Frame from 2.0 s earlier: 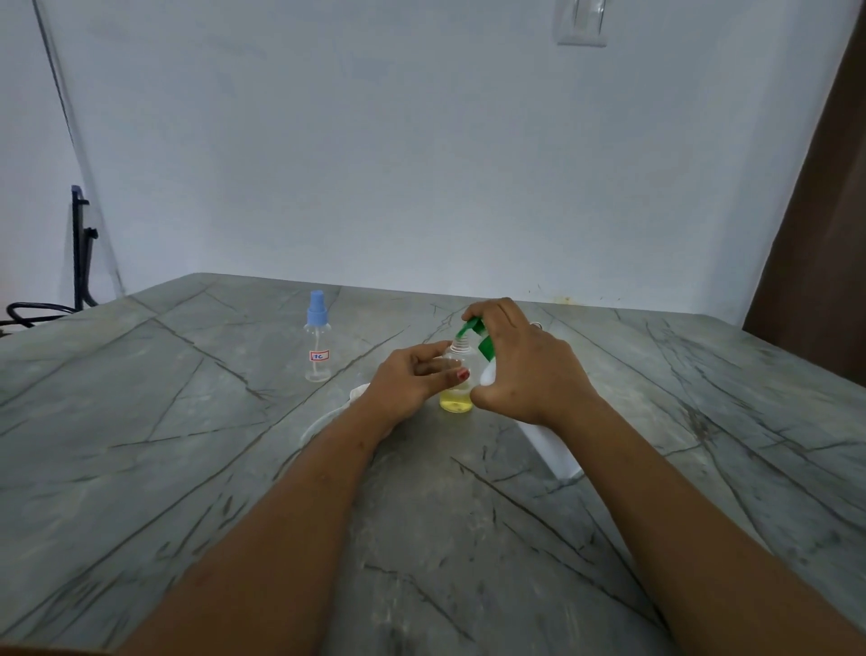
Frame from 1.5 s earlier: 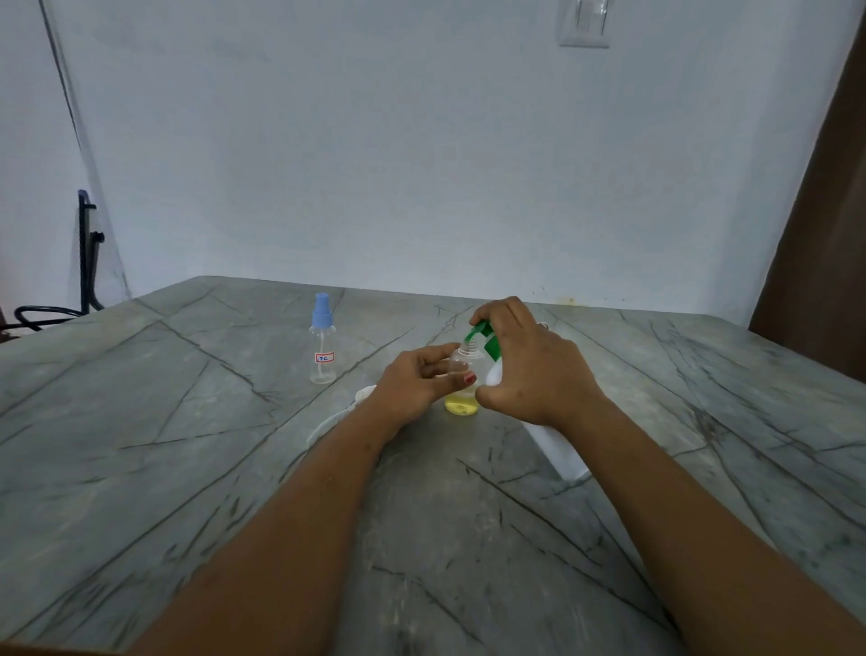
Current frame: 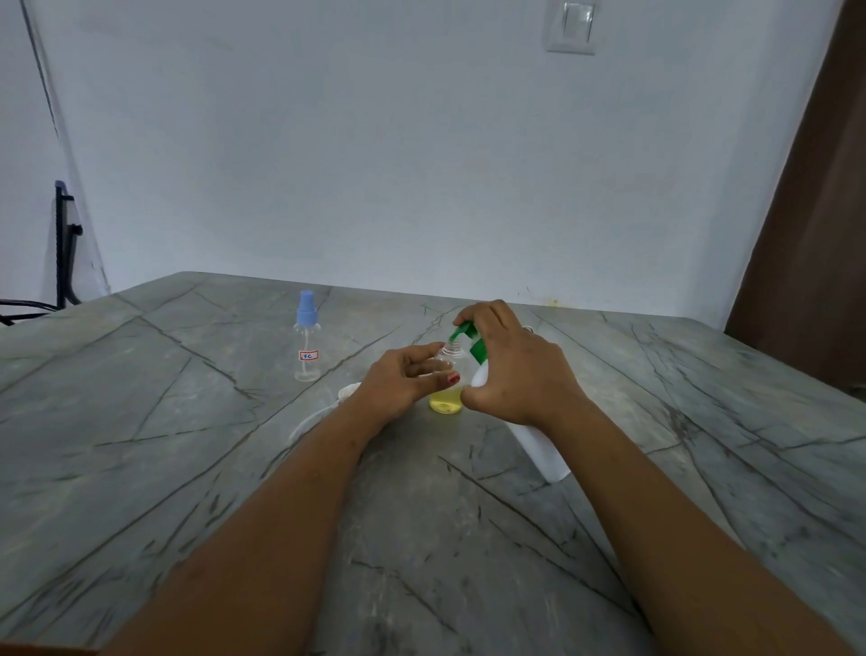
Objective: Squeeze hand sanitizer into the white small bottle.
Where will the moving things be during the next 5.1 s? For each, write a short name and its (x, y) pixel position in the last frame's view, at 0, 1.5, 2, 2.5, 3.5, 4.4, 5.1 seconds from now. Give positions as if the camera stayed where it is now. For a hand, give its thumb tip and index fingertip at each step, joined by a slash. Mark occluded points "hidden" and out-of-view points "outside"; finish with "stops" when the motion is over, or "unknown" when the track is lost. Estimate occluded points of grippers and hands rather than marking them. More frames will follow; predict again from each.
left hand: (457, 373)/(443, 342) (454, 399)/(441, 344) stops

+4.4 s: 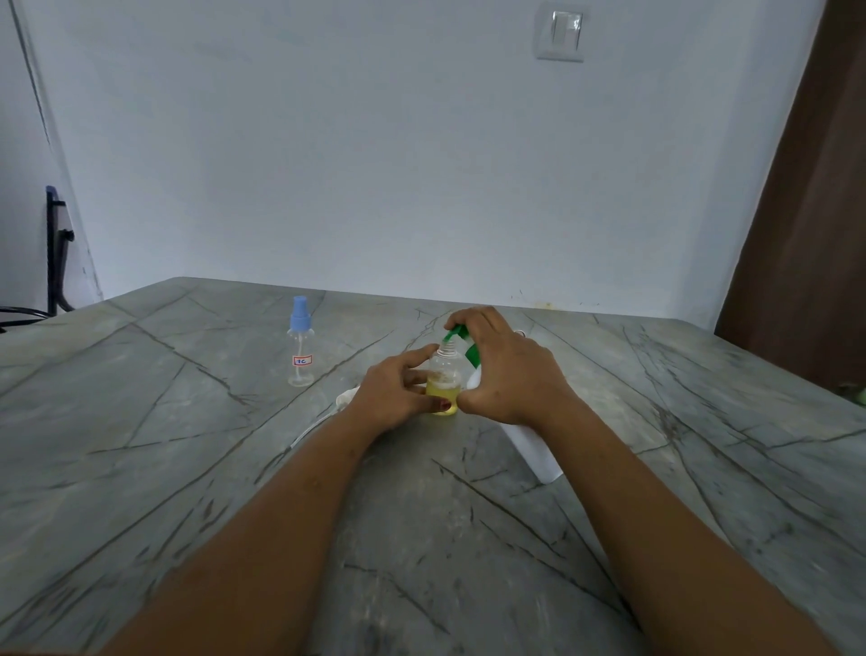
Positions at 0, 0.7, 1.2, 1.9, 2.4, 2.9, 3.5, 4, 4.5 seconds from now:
right hand: (448, 400)/(448, 328) (449, 394)/(457, 330) (441, 392)/(449, 321) (440, 388)/(450, 320) (433, 396)/(441, 313) (449, 401)/(444, 311) (447, 395)/(450, 327) (443, 391)/(447, 315) (444, 393)/(447, 318)

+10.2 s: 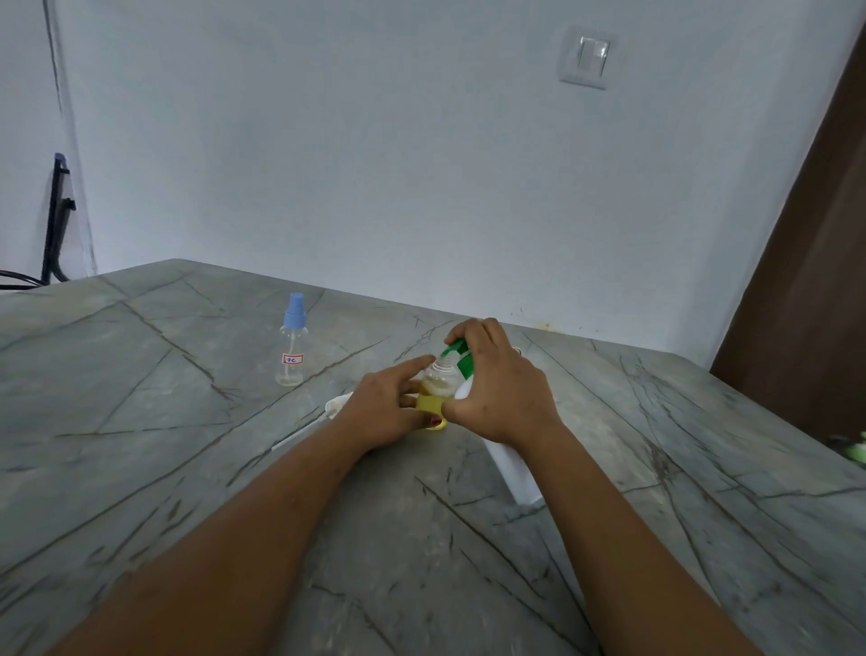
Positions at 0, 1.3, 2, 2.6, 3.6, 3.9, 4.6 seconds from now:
right hand: (434, 404)/(447, 339) (441, 403)/(455, 340) (440, 404)/(451, 335) (443, 403)/(454, 340) (425, 410)/(448, 310) (440, 412)/(443, 327) (441, 407)/(452, 339)

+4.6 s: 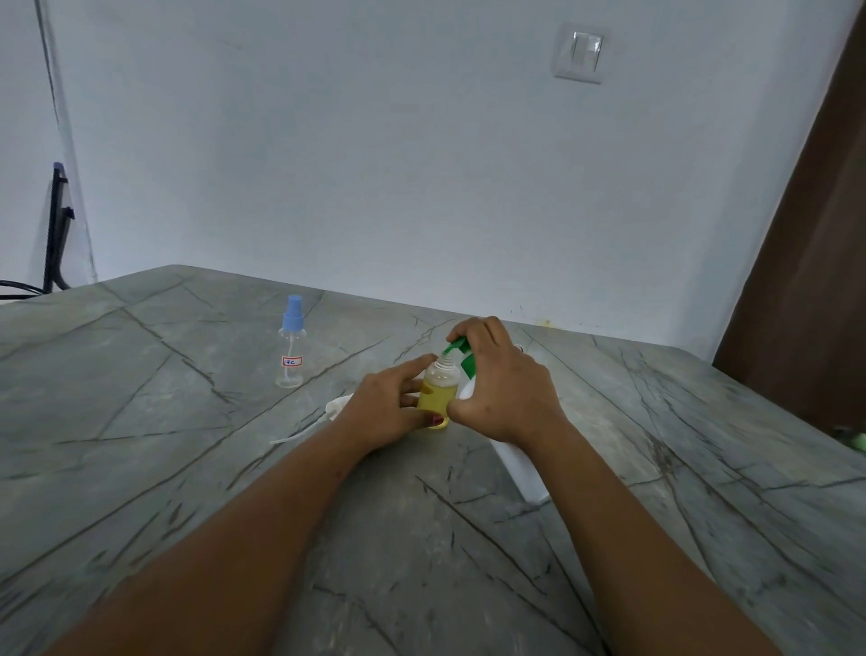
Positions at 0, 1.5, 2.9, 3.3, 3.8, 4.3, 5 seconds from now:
right hand: (440, 405)/(449, 338) (439, 402)/(453, 339) (442, 403)/(455, 338) (437, 400)/(449, 328) (441, 400)/(455, 337) (423, 409)/(442, 321) (443, 406)/(452, 341)

